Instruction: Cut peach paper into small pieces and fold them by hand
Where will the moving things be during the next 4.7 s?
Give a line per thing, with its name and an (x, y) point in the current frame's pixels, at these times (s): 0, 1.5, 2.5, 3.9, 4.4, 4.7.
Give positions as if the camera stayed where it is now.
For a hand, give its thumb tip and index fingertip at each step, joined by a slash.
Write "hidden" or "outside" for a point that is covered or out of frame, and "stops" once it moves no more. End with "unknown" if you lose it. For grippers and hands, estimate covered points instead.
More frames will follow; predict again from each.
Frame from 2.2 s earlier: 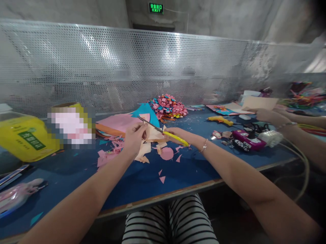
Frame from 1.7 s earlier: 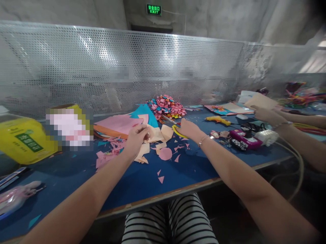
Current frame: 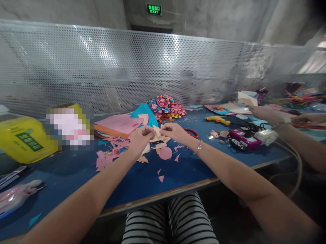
right hand: (160, 132)/(162, 135) (162, 133)/(161, 133) (164, 130)/(161, 129) (160, 131)/(158, 127) (160, 130)/(161, 132) (162, 129)/(164, 131)

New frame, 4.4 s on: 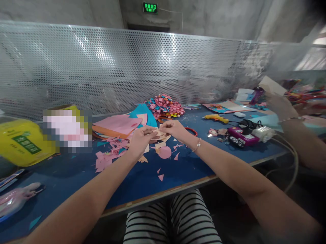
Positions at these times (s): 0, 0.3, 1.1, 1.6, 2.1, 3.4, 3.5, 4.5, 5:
scissors with red and yellow handles: (189, 131) (189, 131) (181, 132) (188, 131) stops
left hand: (160, 132)/(157, 130) (159, 132)/(156, 130) (153, 128)/(150, 131) (157, 130)/(154, 134) (155, 130)/(153, 133) (160, 136)/(158, 130) (160, 135)/(158, 131) (158, 134)/(155, 133) (152, 134)/(153, 130)
right hand: (159, 130)/(160, 131) (161, 128)/(163, 130) (181, 135)/(183, 131) (162, 129)/(163, 131) (164, 128)/(166, 131) (159, 132)/(163, 134) (158, 131)/(162, 133) (160, 133)/(161, 131) (163, 130)/(159, 129)

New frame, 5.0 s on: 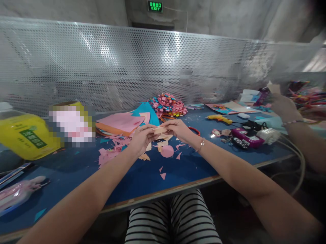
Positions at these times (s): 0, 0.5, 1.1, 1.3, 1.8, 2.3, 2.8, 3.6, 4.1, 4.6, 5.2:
left hand: (155, 132)/(155, 128) (160, 129)/(157, 130) (161, 130)/(157, 131) (160, 130)/(157, 131) (162, 130)/(159, 130) (162, 130)/(158, 130) (162, 130)/(159, 131) (162, 130)/(159, 132) (160, 130)/(156, 133) (157, 129)/(156, 132) (162, 135)/(160, 131)

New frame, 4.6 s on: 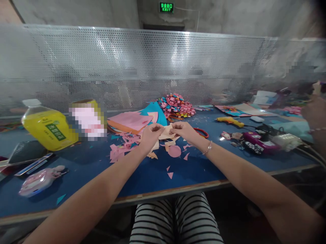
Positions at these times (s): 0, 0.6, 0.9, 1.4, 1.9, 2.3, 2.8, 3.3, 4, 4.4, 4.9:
left hand: (165, 128)/(164, 130) (171, 134)/(168, 130) (169, 133)/(167, 130) (170, 133)/(167, 130) (165, 132)/(164, 128) (168, 130)/(164, 126) stops
right hand: (170, 131)/(170, 132) (171, 130)/(172, 130) (169, 129)/(168, 127) (171, 133)/(168, 129) (172, 128)/(171, 128) (174, 125)/(170, 126) (171, 129)/(170, 128) (171, 131)/(172, 129) stops

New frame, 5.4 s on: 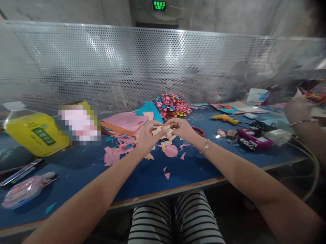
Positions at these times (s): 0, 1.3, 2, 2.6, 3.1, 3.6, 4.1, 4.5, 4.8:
small peach paper piece: (166, 130) (163, 131) (162, 130) (159, 131) (160, 130) (161, 131) (162, 131) (163, 125) (163, 128)
left hand: (166, 131)/(163, 127) (164, 128)/(161, 128) (163, 128)/(159, 126) (160, 128)/(157, 126) (160, 129)/(157, 127) (163, 130)/(159, 127) (165, 131)/(162, 129) (164, 123)/(161, 121) (166, 127)/(163, 126)
right hand: (171, 133)/(165, 127) (165, 132)/(163, 127) (165, 128)/(162, 127) (162, 129)/(159, 128) (161, 130)/(158, 129) (163, 131)/(160, 129) (164, 130)/(163, 129) (164, 124)/(164, 123) (165, 126)/(165, 127)

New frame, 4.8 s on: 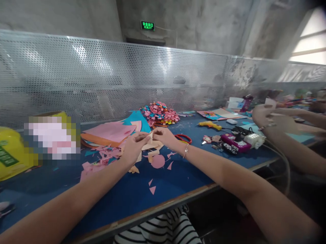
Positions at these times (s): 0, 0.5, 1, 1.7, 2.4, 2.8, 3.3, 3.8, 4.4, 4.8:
left hand: (152, 137)/(149, 136) (149, 138)/(147, 136) (149, 138)/(146, 133) (149, 138)/(145, 131) (148, 139)/(144, 131) (148, 138)/(143, 131) (149, 140)/(145, 131) stops
right hand: (152, 136)/(152, 137) (155, 138)/(152, 138) (154, 139)/(153, 136) (157, 141)/(152, 136) (157, 141)/(150, 137) (156, 139)/(151, 137) (156, 140)/(151, 138) (153, 139)/(152, 137) (153, 142)/(152, 139) (154, 143)/(153, 138)

